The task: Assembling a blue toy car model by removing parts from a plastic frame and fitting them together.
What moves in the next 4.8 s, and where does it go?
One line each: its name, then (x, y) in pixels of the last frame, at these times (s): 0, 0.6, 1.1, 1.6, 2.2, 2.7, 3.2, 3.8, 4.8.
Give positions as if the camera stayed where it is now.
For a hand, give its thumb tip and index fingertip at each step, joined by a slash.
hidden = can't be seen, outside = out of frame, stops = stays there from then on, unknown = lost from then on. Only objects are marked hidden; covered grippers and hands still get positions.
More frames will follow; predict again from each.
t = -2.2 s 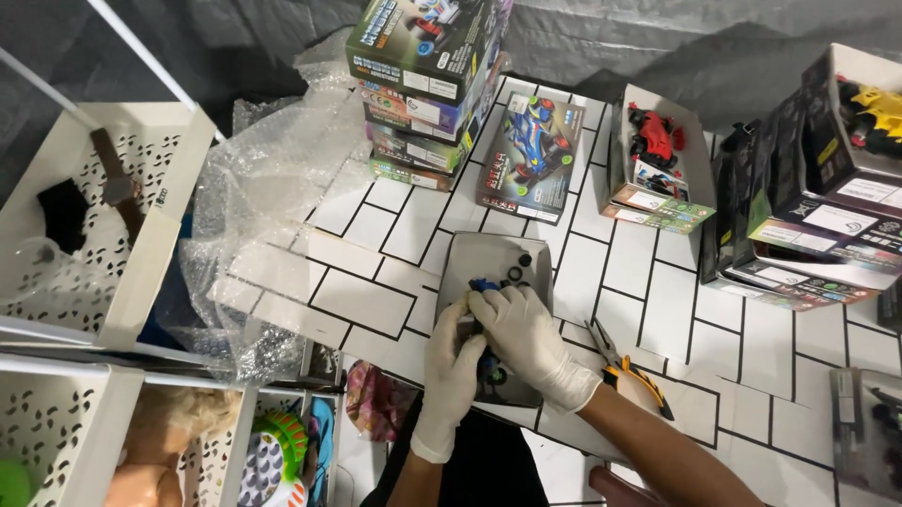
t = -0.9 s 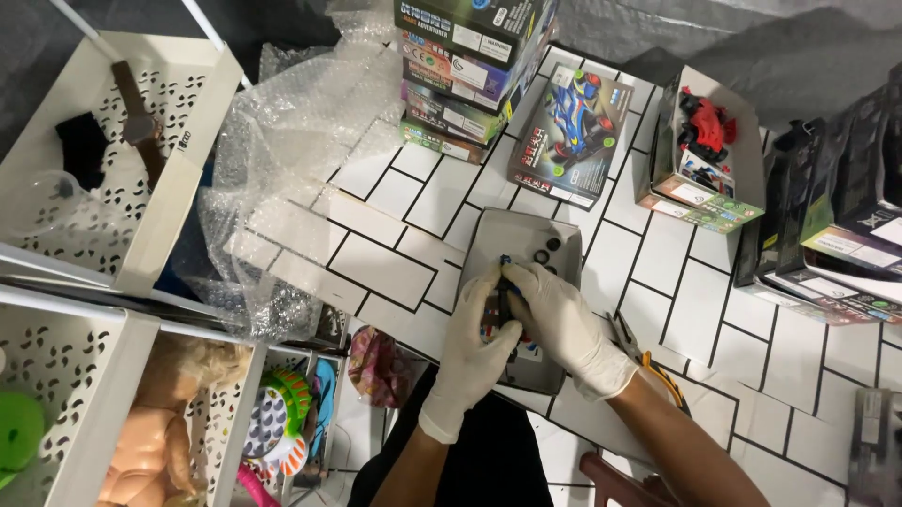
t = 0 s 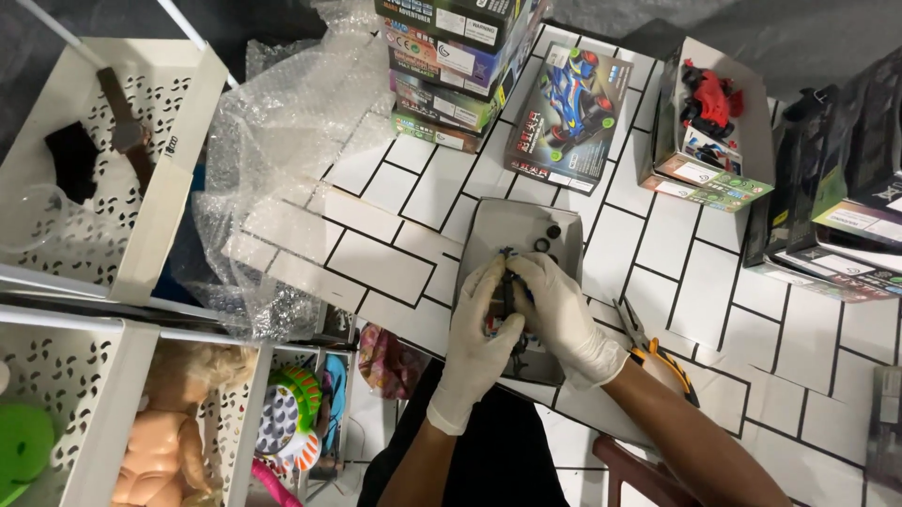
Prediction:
black toy car chassis: (506, 296) (505, 298) (499, 297) (506, 298) (501, 298) (499, 298) (502, 297) (507, 299) (482, 303)
blue toy car body shell: (521, 283) (511, 268) (533, 289) (535, 269) (523, 270) (528, 270) (545, 268) (532, 269) (529, 298)
left hand: (519, 316)/(503, 257) (521, 317)/(506, 263) (514, 314)/(492, 260) (519, 315)/(499, 261) (515, 314)/(497, 259) (514, 315)/(496, 263) (514, 310)/(499, 262) (519, 322)/(505, 263) (454, 308)/(457, 255)
right hand: (509, 284)/(505, 263) (510, 288)/(506, 259) (495, 283)/(501, 257) (504, 289)/(513, 287) (505, 290)/(511, 282) (494, 294)/(506, 284) (503, 284)/(500, 286) (506, 291)/(511, 282) (540, 271)/(532, 258)

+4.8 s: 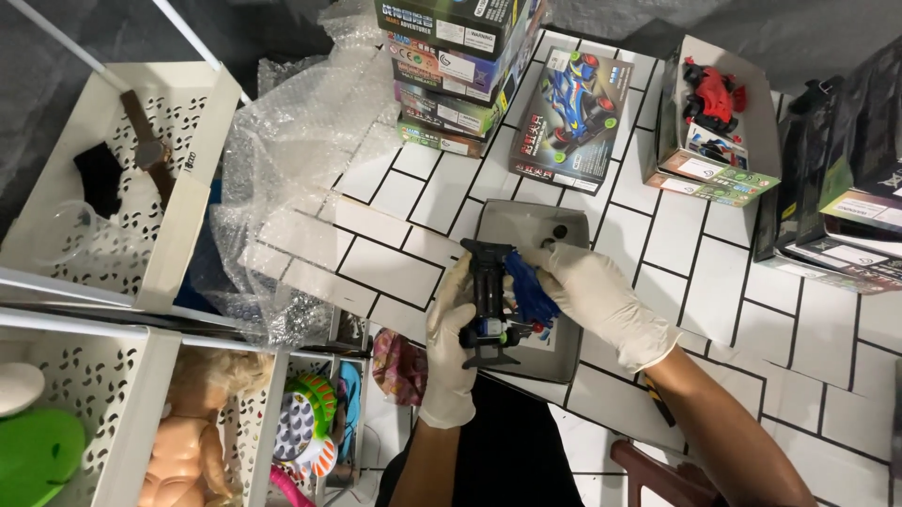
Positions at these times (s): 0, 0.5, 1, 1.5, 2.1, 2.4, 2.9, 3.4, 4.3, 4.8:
black toy car chassis: (488, 300) (495, 300) (504, 302) (479, 292) (468, 261) (469, 267) (473, 275) (459, 265) (544, 209) (520, 241)
blue toy car body shell: (530, 290) (534, 294) (498, 296) stops
small silver motor: (490, 328) (497, 328) (504, 332) (484, 318) (488, 290) (484, 297) (492, 304) (477, 295) (557, 244) hidden
left hand: (460, 306)/(462, 254) (474, 302)/(476, 267) (491, 305)/(486, 274) (466, 297)/(455, 262) (488, 298)/(472, 261) (500, 300)/(486, 294) (505, 311)/(498, 297) (486, 300)/(476, 283) (440, 298)/(452, 279) (454, 292)/(464, 268)
right hand: (546, 269)/(537, 257) (543, 273)/(542, 266) (520, 275)/(523, 272) (522, 283)/(518, 280) (504, 301)/(513, 262) (507, 309)/(504, 283) (510, 300)/(508, 288) (542, 262)/(524, 259) (560, 237)/(551, 229) (536, 259)/(545, 227)

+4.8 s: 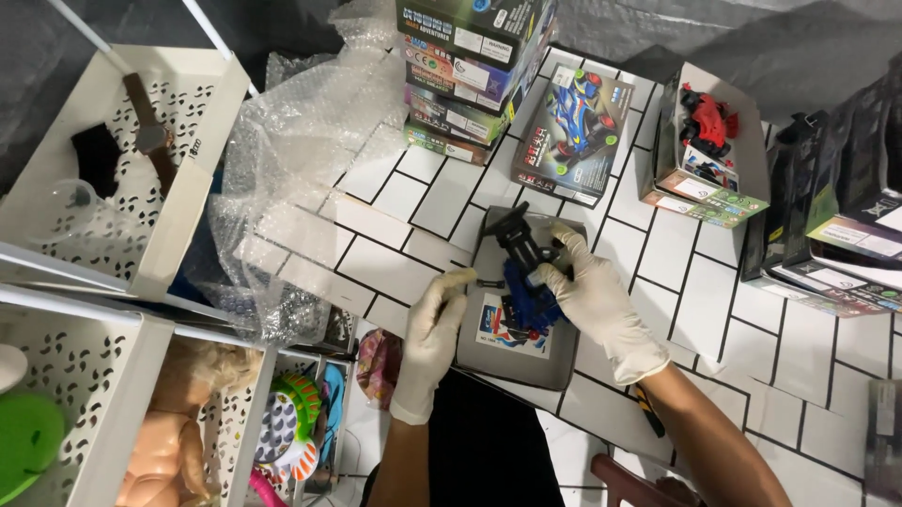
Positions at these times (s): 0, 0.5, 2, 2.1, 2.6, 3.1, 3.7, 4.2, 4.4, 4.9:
black toy car chassis: (523, 251) (510, 270) (498, 279) stops
thin axle with black wheel: (488, 283) (476, 284) (504, 304) (506, 304) (506, 306) (507, 303) (519, 304) (511, 291) (518, 290) (514, 313)
left hand: (457, 297)/(469, 273) (466, 299)/(474, 275) (506, 314)/(500, 307) (506, 319)/(500, 309) (506, 317)/(500, 311) (513, 314)/(506, 309) (522, 320)/(517, 314) (505, 319)/(507, 291) (507, 318)/(510, 293) (499, 301)/(501, 286)
right hand: (538, 268)/(548, 238) (519, 287)/(519, 264) (512, 311)/(506, 296) (514, 310)/(507, 296) (512, 311)/(510, 296) (511, 305)/(514, 295) (529, 308)/(518, 297) (559, 269)/(555, 265) (559, 264)/(558, 265) (513, 324)/(518, 319)

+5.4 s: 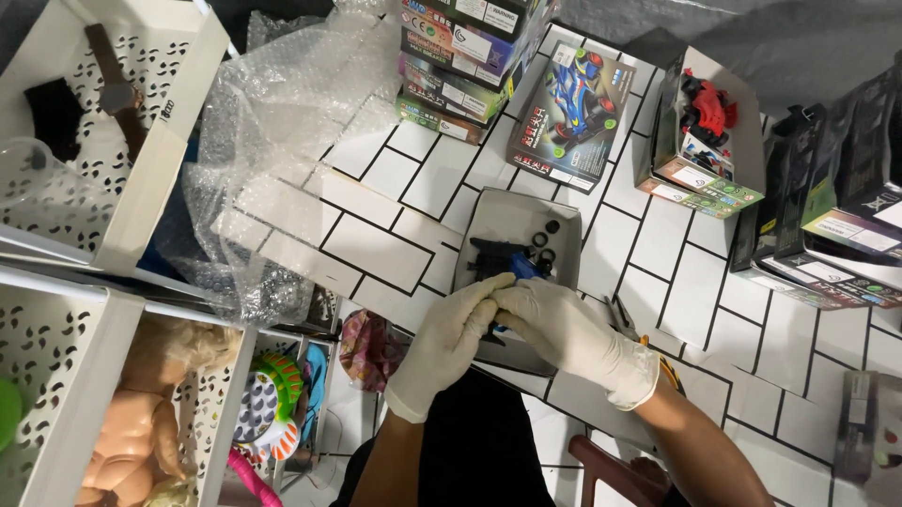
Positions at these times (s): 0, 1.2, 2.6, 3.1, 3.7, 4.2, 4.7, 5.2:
black toy car chassis: (492, 266) (492, 266) (492, 266) (492, 266) (492, 266) (496, 277) (496, 259) (458, 268)
small silver motor: hidden hidden hidden hidden hidden hidden (515, 299) (493, 286)
left hand: (490, 297)/(511, 276) (500, 299)/(497, 255) (502, 293)/(502, 293) (482, 288)/(474, 276) (482, 298)/(463, 292) (480, 296)/(474, 295) (491, 298)/(480, 266) (481, 283)/(480, 274)
right hand: (497, 317)/(488, 307) (502, 292)/(496, 276) (514, 282)/(510, 277) (559, 253)/(553, 241) (564, 258)/(556, 257) (506, 307)/(524, 298) (529, 266)/(525, 257) (518, 276)/(519, 269)

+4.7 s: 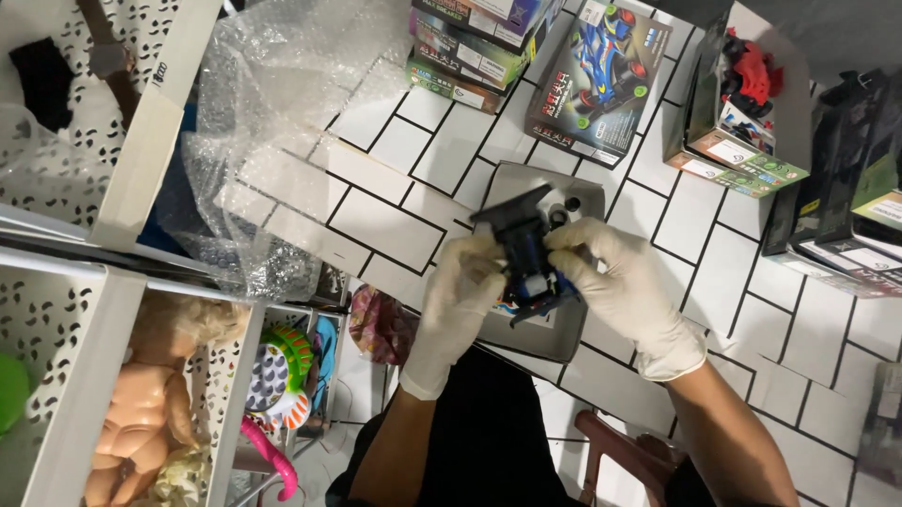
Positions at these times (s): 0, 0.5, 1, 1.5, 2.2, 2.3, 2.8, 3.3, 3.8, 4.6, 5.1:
black toy car chassis: (524, 251) (482, 255) (492, 266) (487, 253) (483, 258) (483, 259) (485, 254) (479, 257) (477, 254) (478, 255) (500, 272)
small silver motor: (536, 284) (511, 270) (515, 265) (519, 261) (518, 262) (519, 263) (520, 260) (520, 262) (513, 265) (561, 248) (597, 235)
left hand: (510, 283)/(499, 249) (499, 266)/(497, 256) (515, 267)/(510, 263) (508, 282)/(499, 275) (497, 277)/(490, 285) (510, 264)/(500, 271) (492, 283)/(480, 285) (500, 276)/(494, 286) (495, 271)/(488, 277) (494, 278)/(487, 275) (506, 265)/(503, 254)
right hand: (551, 250)/(548, 240) (539, 260)/(541, 253) (535, 258)/(540, 256) (526, 278)/(531, 239) (515, 277)/(527, 242) (516, 279)/(531, 247) (515, 274)/(527, 239) (517, 276)/(523, 234) (516, 280)/(517, 242) (523, 277)/(527, 262) (574, 232)/(582, 217)

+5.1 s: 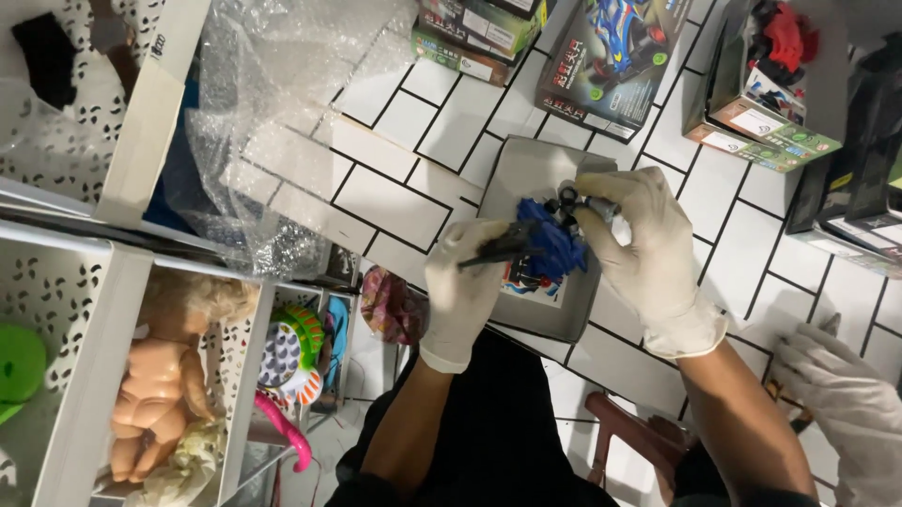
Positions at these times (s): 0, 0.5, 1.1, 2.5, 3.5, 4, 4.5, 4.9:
black toy car chassis: (500, 248) (517, 199) (520, 240) (498, 236) stops
orange and black pliers: (803, 370) (803, 370) (803, 370) hidden (547, 296) (521, 308) (527, 313) (539, 317)
small silver motor: (602, 208) (635, 195) hidden (503, 223) (457, 248) (454, 258) (464, 266) (476, 268)
left hand: (508, 242)/(504, 230) (517, 210)/(515, 189) (520, 248)/(499, 237) (492, 216)/(493, 203) (444, 261)/(453, 233) (453, 275)/(456, 241) (474, 273)/(480, 248) (487, 277)/(496, 252)
right hand: (578, 206)/(586, 190) (618, 188)/(610, 160) (601, 195)/(592, 170) (746, 302)/(765, 305) (534, 330)/(552, 314) (509, 349)/(525, 334) (517, 351)/(530, 333) (530, 350)/(543, 339)

